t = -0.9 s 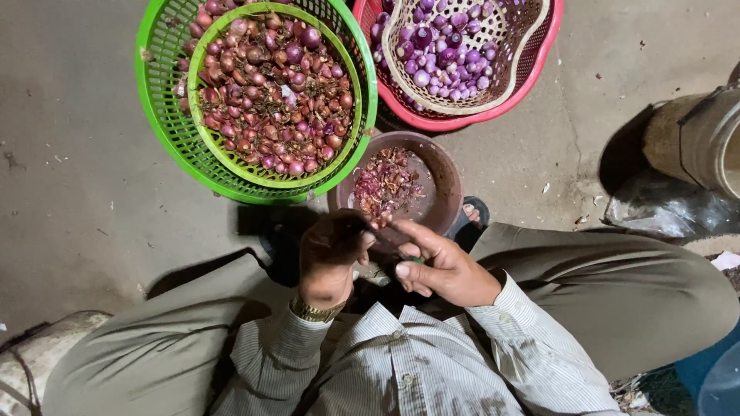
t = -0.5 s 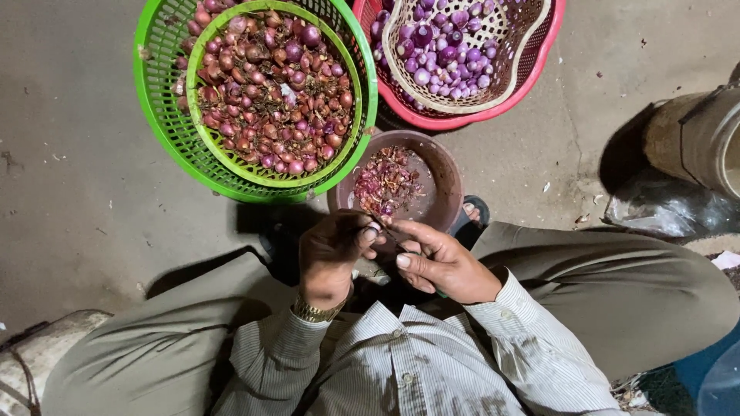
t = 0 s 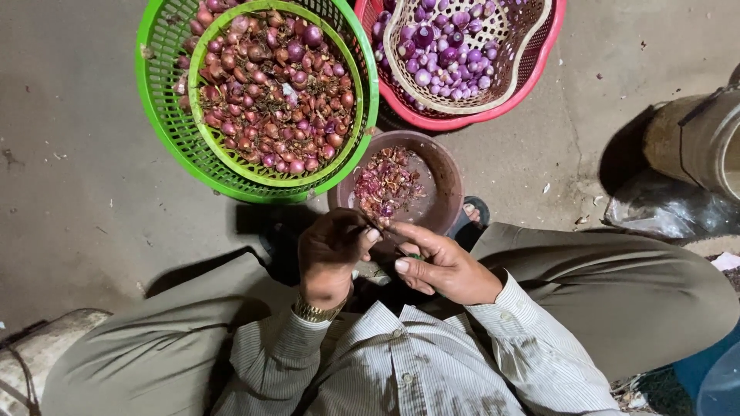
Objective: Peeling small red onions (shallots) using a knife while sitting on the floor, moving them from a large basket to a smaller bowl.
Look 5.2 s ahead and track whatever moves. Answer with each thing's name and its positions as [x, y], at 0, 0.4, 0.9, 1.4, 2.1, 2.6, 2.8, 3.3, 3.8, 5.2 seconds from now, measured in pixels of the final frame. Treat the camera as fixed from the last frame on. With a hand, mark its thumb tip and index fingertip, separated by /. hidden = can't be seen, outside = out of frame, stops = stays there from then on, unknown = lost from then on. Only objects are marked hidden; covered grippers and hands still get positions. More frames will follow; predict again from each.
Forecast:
right hand: [404, 264]/[387, 224] [407, 258]/[392, 222] [407, 265]/[394, 220] [410, 254]/[397, 217] [408, 263]/[394, 217] [405, 268]/[392, 222] [403, 265]/[388, 224] [410, 254]/[399, 214] [407, 258]/[394, 219] [409, 256]/[394, 218]

